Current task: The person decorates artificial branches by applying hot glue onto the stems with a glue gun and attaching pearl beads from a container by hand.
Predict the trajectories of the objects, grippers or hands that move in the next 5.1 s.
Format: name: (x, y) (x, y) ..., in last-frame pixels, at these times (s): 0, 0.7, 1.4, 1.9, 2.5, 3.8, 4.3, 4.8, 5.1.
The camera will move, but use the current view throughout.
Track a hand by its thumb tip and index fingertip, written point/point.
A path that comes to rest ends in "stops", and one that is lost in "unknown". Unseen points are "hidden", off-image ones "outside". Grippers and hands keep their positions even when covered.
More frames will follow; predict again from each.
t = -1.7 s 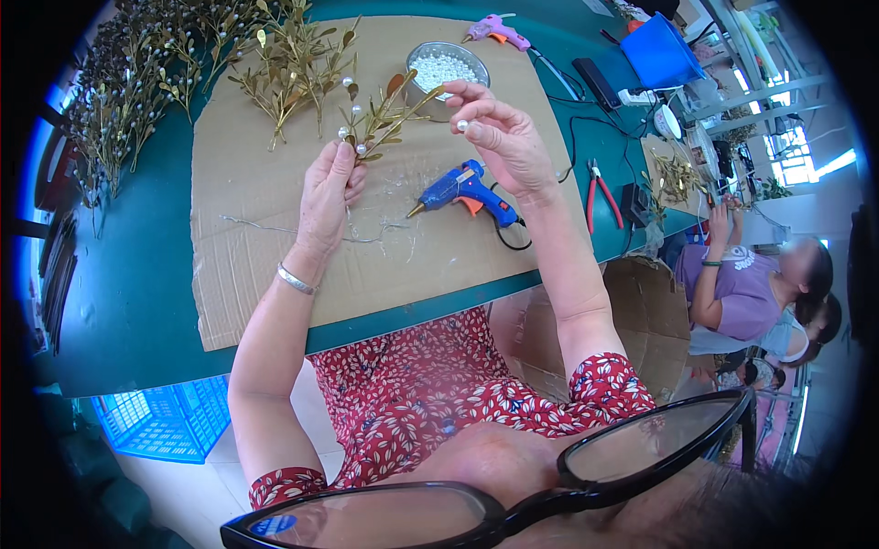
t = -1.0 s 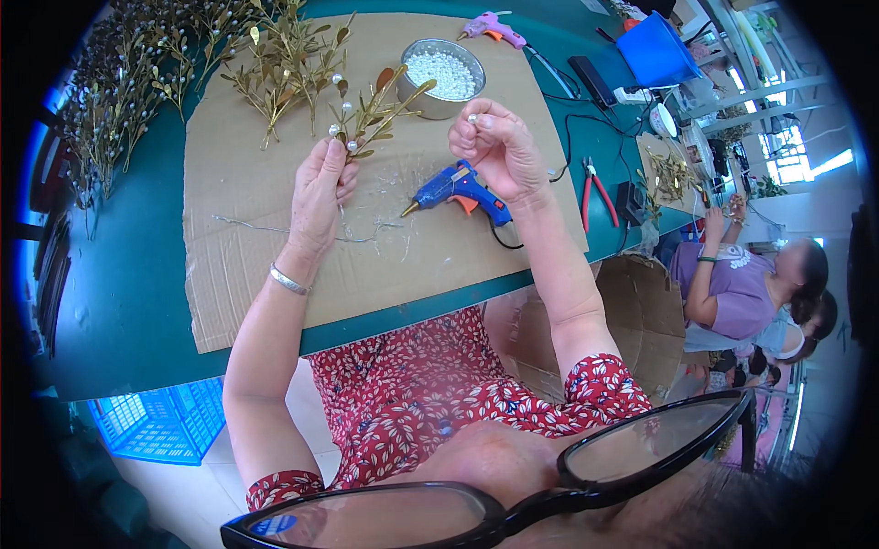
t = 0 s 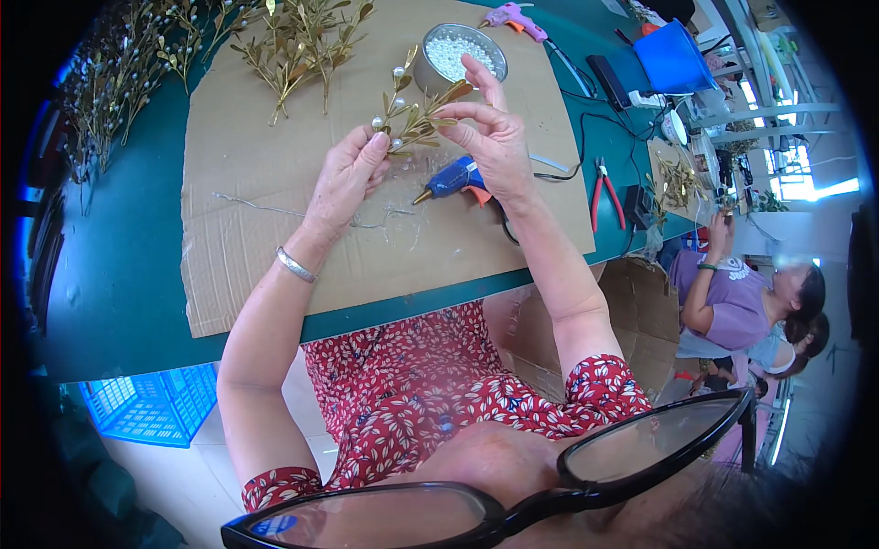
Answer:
gold leafy branch with pearls: (409, 117) (409, 118) (403, 108) (381, 100) (378, 99) (399, 118) stops
blue hot glue gun: (460, 176) (460, 176) (460, 176) (460, 176) (474, 171) (548, 174) stops
white pearl bead: hidden (429, 126) (420, 118) (393, 100) (391, 101) hidden hidden hidden hidden
left hand: (380, 133)/(395, 146) (385, 134)/(395, 146) (379, 129)/(387, 132) (356, 120)/(367, 135) (346, 118)/(368, 119) (372, 132)/(384, 124) stops
right hand: (438, 131)/(437, 117) (431, 137)/(432, 118) (424, 140)/(431, 120) (552, 137)/(538, 145) (494, 189)/(499, 187) (529, 207)/(519, 199) unknown

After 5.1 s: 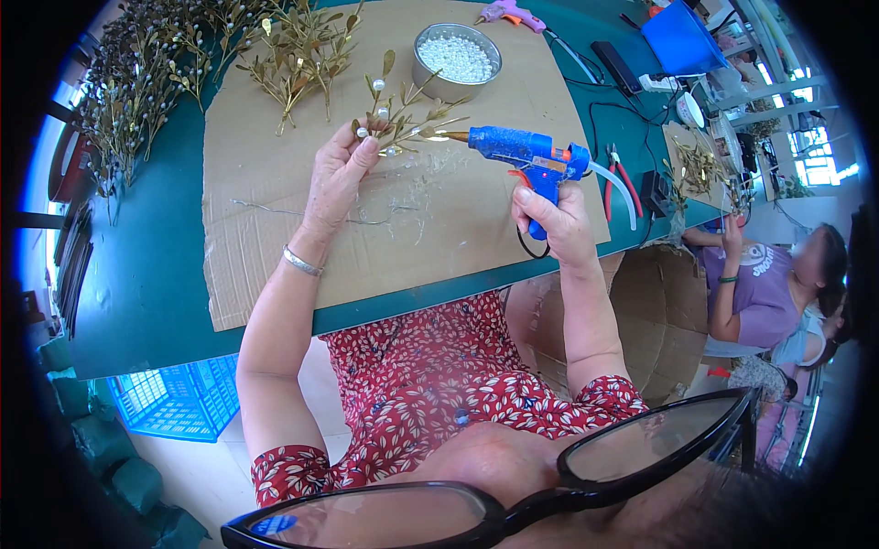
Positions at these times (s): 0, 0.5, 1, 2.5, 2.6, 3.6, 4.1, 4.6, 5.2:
gold leafy branch with pearls: (398, 119) (397, 119) hidden (396, 119) (396, 119) (397, 120) (357, 94) (349, 93) (359, 91)
blue hot glue gun: (529, 154) (524, 153) (522, 153) (520, 149) (520, 149) (515, 149) (492, 149) (450, 165) (450, 165)
right hand: (520, 192)/(508, 178) (520, 190)/(514, 180) (520, 190)/(514, 183) (520, 186)/(519, 195) (520, 186)/(518, 193) (519, 187)/(512, 183) (521, 170)/(502, 164) (491, 113)/(495, 108) (451, 63)/(453, 61)

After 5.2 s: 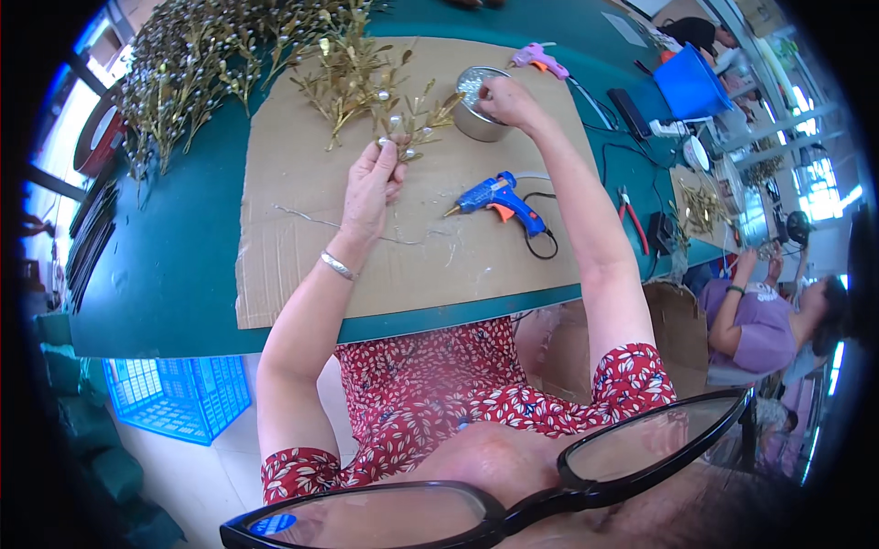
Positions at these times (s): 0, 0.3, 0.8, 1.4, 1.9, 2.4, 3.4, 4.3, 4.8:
gold leafy branch with pearls: (409, 121) (412, 122) (421, 133) (423, 138) (436, 143) (441, 147) (441, 149) (436, 143) (424, 131)
white pearl bead: hidden hidden (521, 156) (503, 159) (488, 158) (486, 154) (483, 156) (473, 149) (447, 121)
left hand: (390, 144)/(407, 142) (391, 143)/(408, 142) (400, 151)/(415, 145) (403, 153)/(416, 146) (415, 158)/(423, 151) (420, 162)/(425, 151) (422, 164)/(422, 151) (417, 161)/(418, 150) (400, 153)/(408, 148)
right hand: (485, 104)/(487, 103) (491, 104)/(491, 100) (526, 163)/(523, 153) (510, 166)/(505, 152) (486, 165)/(491, 149) (482, 162)/(489, 148) (480, 165)/(485, 154) (475, 164)/(473, 162) (536, 149)/(535, 168)

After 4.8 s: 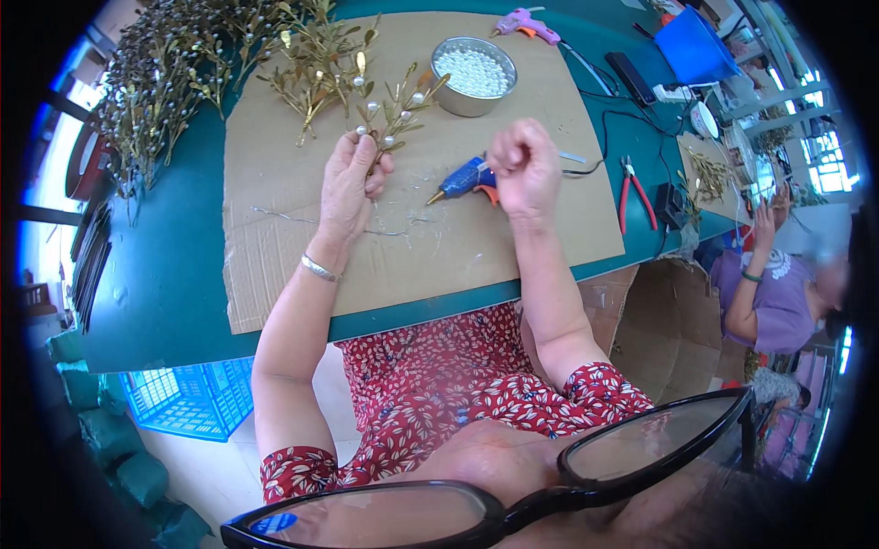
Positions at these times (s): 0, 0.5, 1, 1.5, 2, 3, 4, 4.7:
gold leafy branch with pearls: (394, 113) (368, 94) (366, 104) (352, 99) (407, 118) hidden (423, 126) (424, 128)
blue hot glue gun: (471, 176) (471, 176) (483, 176) (558, 152) (516, 172) (510, 167) (509, 167) (508, 174)
white pearl bead: (418, 99) (363, 73) (341, 91) (318, 79) (387, 91) hidden (415, 108) (421, 114)
left hand: (370, 140)/(380, 133) (362, 138)/(368, 125) (354, 135)/(376, 134) (338, 134)/(356, 134) (371, 139)/(388, 147) unknown
right hand: (519, 121)/(519, 143) (607, 144)/(590, 174) (507, 195)/(520, 189) (538, 190)/(535, 161) (508, 206)/(504, 198) (508, 200)/(499, 188) (506, 196)/(500, 197) (499, 205)/(494, 197)

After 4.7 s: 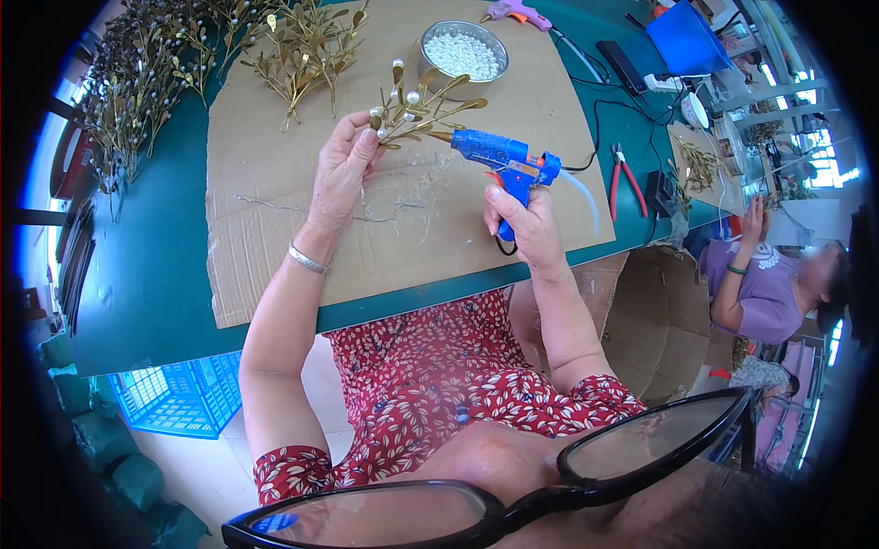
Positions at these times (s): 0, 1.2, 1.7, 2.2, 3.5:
gold leafy branch with pearls: (415, 111) (418, 114) hidden hidden (361, 82)
blue hot glue gun: (504, 158) (506, 164) (507, 163) (506, 162) (490, 143)
white pearl bead: (412, 97) (422, 103) hidden hidden (336, 63)
right hand: (492, 190)/(487, 183) (492, 199)/(492, 199) (495, 196)/(493, 202) (492, 194)/(490, 196) (515, 163)/(512, 147)

